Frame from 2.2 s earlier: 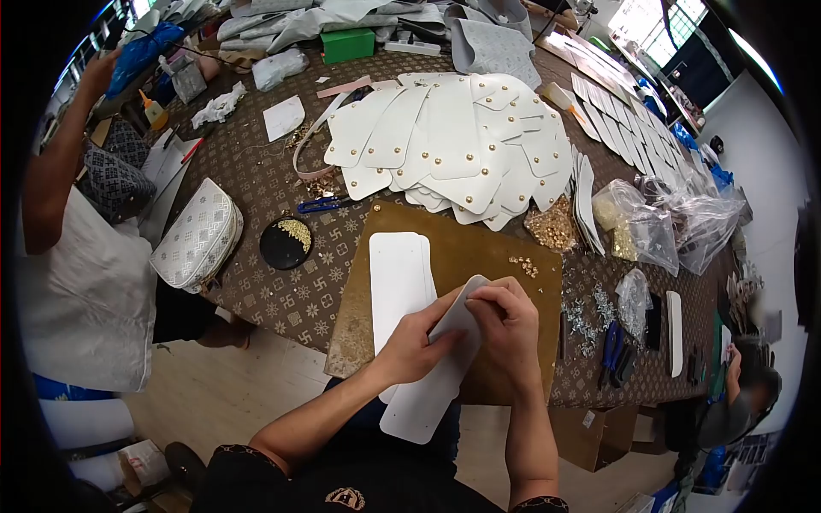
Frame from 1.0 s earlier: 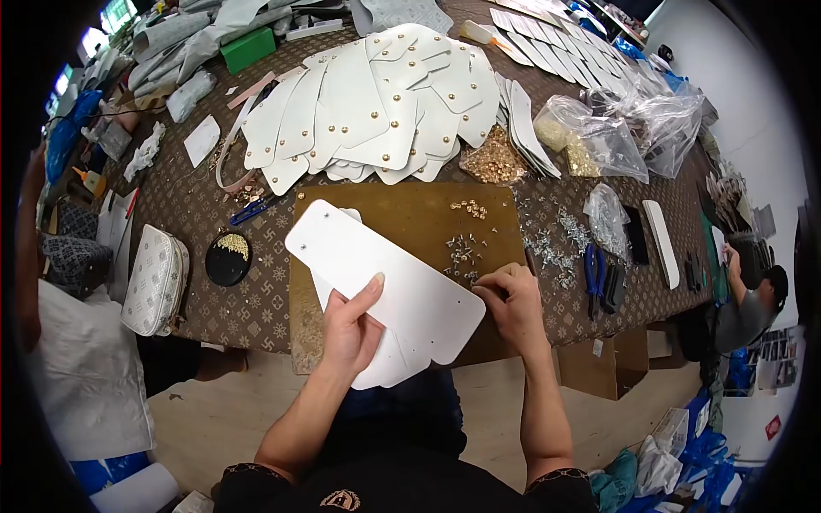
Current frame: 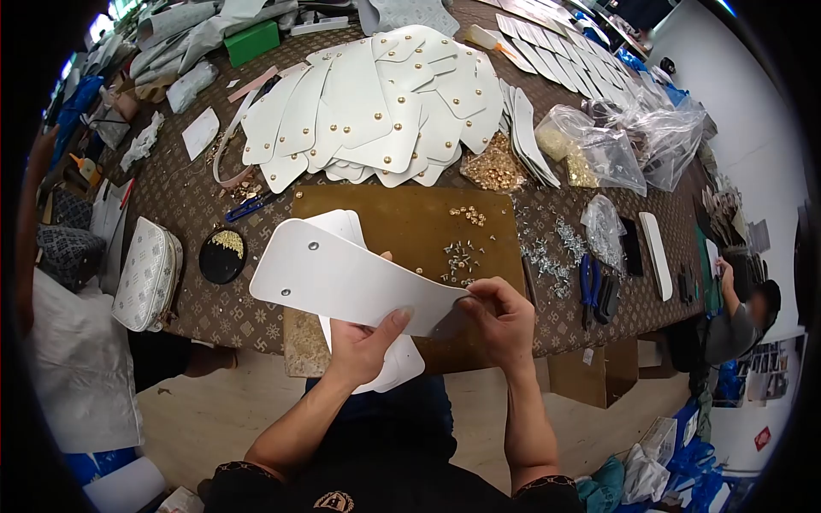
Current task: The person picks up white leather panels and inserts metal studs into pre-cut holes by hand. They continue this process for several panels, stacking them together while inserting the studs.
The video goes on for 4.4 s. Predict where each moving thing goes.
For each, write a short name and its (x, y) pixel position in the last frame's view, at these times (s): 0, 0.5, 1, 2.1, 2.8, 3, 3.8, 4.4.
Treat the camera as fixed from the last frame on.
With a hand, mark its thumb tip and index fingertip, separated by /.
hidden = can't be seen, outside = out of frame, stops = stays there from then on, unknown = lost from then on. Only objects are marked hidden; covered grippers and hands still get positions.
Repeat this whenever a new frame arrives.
white leather panel: (361, 282) (348, 270) (351, 275) (358, 277) (512, 103) (508, 115) stops
white leather panel: (389, 359) (389, 359) (389, 359) (389, 359) (357, 302) (358, 301) (314, 294) (352, 326)
left hand: (411, 309)/(392, 266) (390, 290)/(386, 277) (397, 285)/(393, 263) (405, 289)/(404, 272) (384, 295)/(332, 238) (380, 310)/(327, 248) (316, 282)/(310, 261) (377, 319)/(374, 271)
right hand: (459, 302)/(467, 290) (482, 248)/(489, 252) (445, 303)/(447, 296) (454, 299)/(461, 285) (551, 181)/(537, 179) (487, 264)/(492, 244) (474, 298)/(477, 294) (486, 280)/(489, 279)

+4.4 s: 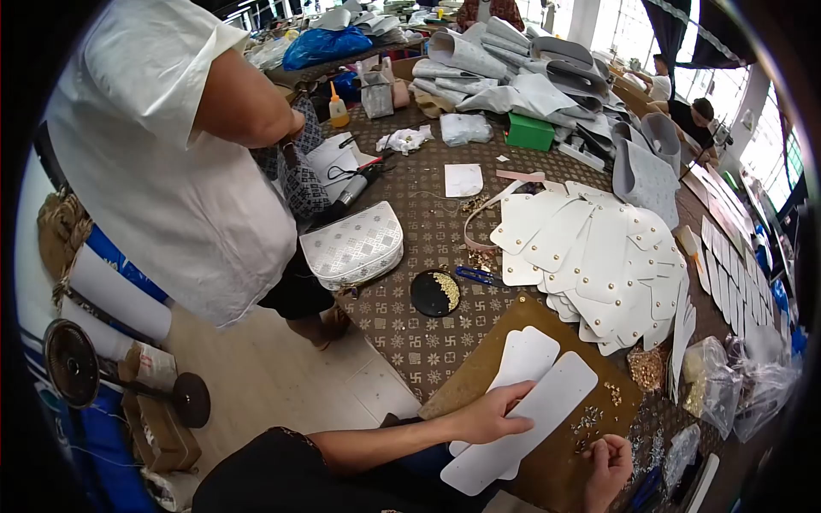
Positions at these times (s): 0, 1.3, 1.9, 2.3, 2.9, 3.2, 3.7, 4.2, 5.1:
white leather panel: (523, 421) (546, 439) (543, 429) (543, 431) (544, 456) (547, 452) (540, 454) (553, 446) (554, 379)
left hand: (534, 426)/(551, 394) (539, 438)/(566, 417) (542, 428)/(558, 402) (543, 429)/(560, 404) (547, 462)/(578, 424) (546, 455)/(586, 416) (540, 458)/(581, 425) (545, 447)/(573, 419) (563, 405)/(563, 398)
right hand: (598, 443)/(600, 444) (597, 419)/(607, 410) (588, 446)/(591, 447) (598, 450)/(599, 451) (588, 430)/(597, 425) (584, 438)/(595, 431) (582, 440)/(595, 441) (599, 438)/(613, 428) (571, 454)/(579, 449)

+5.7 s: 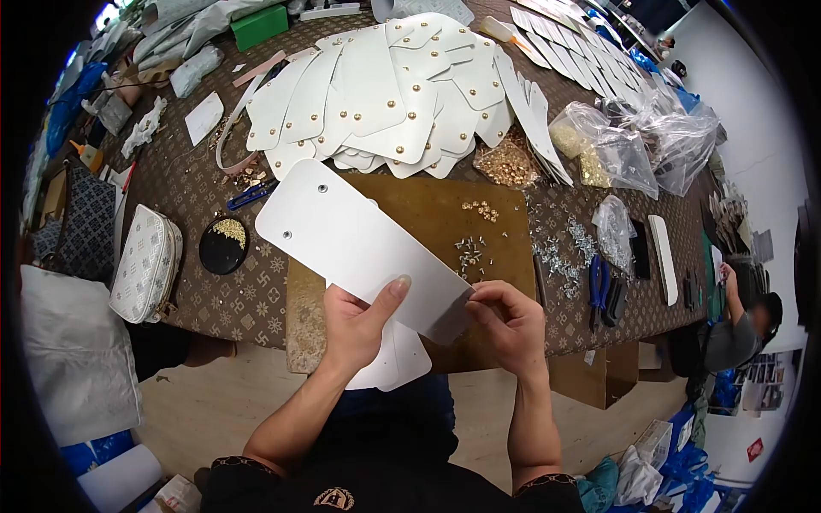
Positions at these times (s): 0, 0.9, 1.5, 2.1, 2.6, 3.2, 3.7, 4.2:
white leather panel: (364, 251) (359, 255) (364, 249) (368, 254) (383, 257) (546, 101) stops
white leather panel: (382, 362) (382, 362) (382, 362) (382, 362) (382, 362) (388, 300) (359, 286) (397, 278)
left hand: (404, 282)/(404, 267) (381, 265)/(379, 254) (386, 253)/(379, 238) (389, 263)/(383, 240) (409, 272)/(403, 248) (407, 263)/(362, 202) (371, 287)/(323, 225) (392, 269)/(376, 221)
right hand: (471, 305)/(473, 298) (494, 264)/(497, 263) (460, 305)/(468, 298) (457, 299)/(465, 291) (471, 294)/(476, 284) (557, 180)/(557, 171) (504, 232)/(510, 233) (500, 246)/(498, 243)

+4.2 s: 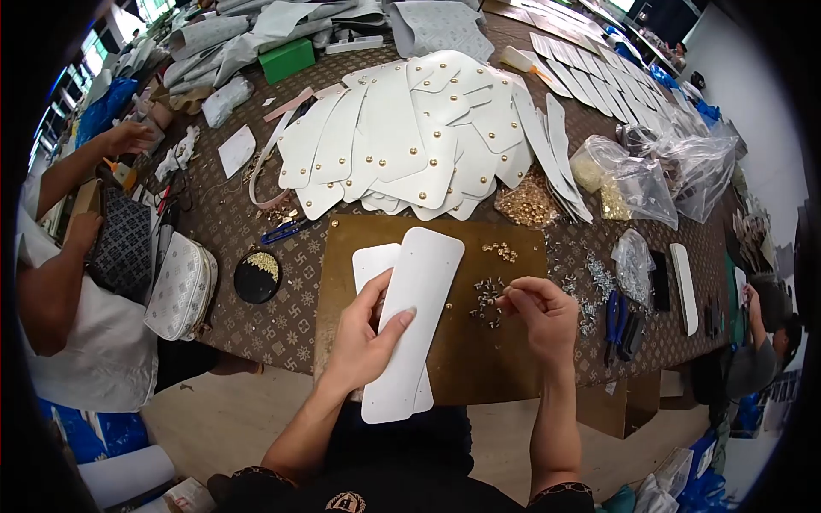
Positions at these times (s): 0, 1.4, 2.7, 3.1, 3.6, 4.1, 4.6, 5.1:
white leather panel: (412, 326) (441, 328) (455, 352) (428, 332) (430, 329) (429, 328) (402, 289) (399, 274)
left hand: (411, 312)/(398, 267) (435, 310)/(429, 276) (454, 342)/(467, 294) (423, 303)/(425, 284) (426, 304)/(429, 286) (427, 304)/(427, 285) (391, 271)/(389, 254) (386, 275)/(383, 256)
right hand: (514, 290)/(512, 287) (501, 309)/(509, 311) (507, 297)/(516, 287) (502, 326)/(504, 320) (507, 324)/(510, 321) (523, 313)/(524, 312) (473, 353)/(476, 347) (466, 351)/(467, 347)

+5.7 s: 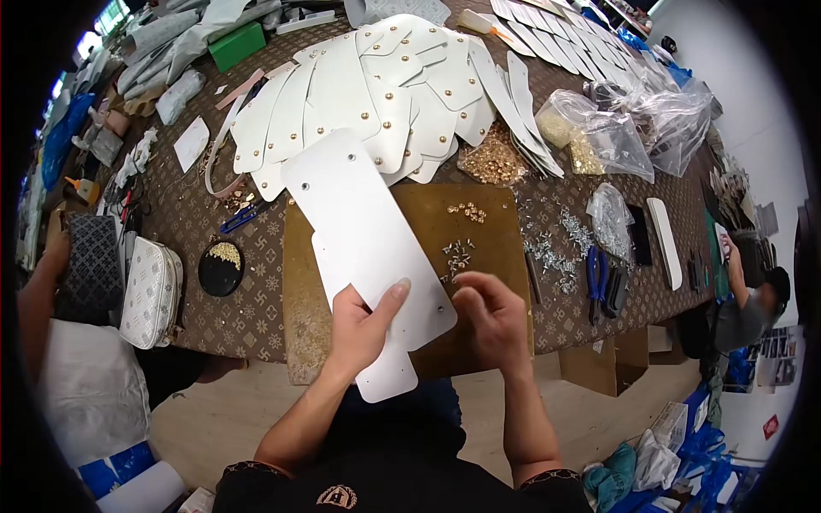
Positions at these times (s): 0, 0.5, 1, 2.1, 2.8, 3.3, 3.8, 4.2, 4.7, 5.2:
white leather panel: (368, 244) (349, 240) (345, 238) (445, 142) (493, 80) stops
white leather panel: (386, 369) (386, 369) (386, 369) (386, 369) (363, 302) (368, 299) (401, 310) (403, 314) (387, 305) (393, 314)
left hand: (404, 285)/(405, 276) (374, 268)/(380, 263) (390, 255)/(398, 252) (458, 229)/(445, 188) (392, 302)/(351, 234) (378, 265)/(342, 219) (416, 291)/(392, 233) (414, 291)/(401, 234) (398, 281)/(378, 238) (399, 281)/(393, 259)
right hand: (460, 294)/(457, 287) (477, 259)/(479, 253) (444, 302)/(454, 290) (489, 244)/(493, 233) (478, 245)/(482, 245) (469, 254)/(467, 249) (451, 255)/(448, 245) (451, 257)/(450, 248) (471, 270)/(475, 262) (470, 302)/(471, 296)

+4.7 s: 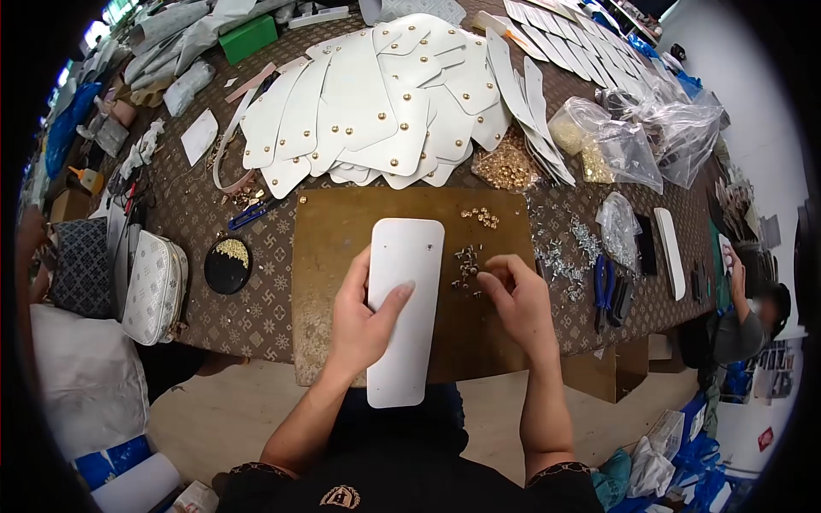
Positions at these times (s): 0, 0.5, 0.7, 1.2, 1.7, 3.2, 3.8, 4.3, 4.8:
white leather panel: (403, 312) (406, 320) (419, 330) (425, 346) (421, 355) (368, 268) (362, 264) (389, 273) (405, 279)
left hand: (413, 287)/(394, 243) (413, 286)/(407, 263) (432, 300)/(428, 271) (448, 323)/(454, 276) (444, 321)/(459, 289) (399, 282)/(387, 245) (408, 290)/(385, 238) (409, 288)/(382, 241) (421, 296)/(400, 253)
right hand: (484, 276)/(488, 268) (481, 308)/(482, 302) (490, 296)/(488, 292) (460, 285)/(460, 278) (463, 286)/(478, 275) (489, 312)/(491, 305) (473, 306)/(480, 297) stops

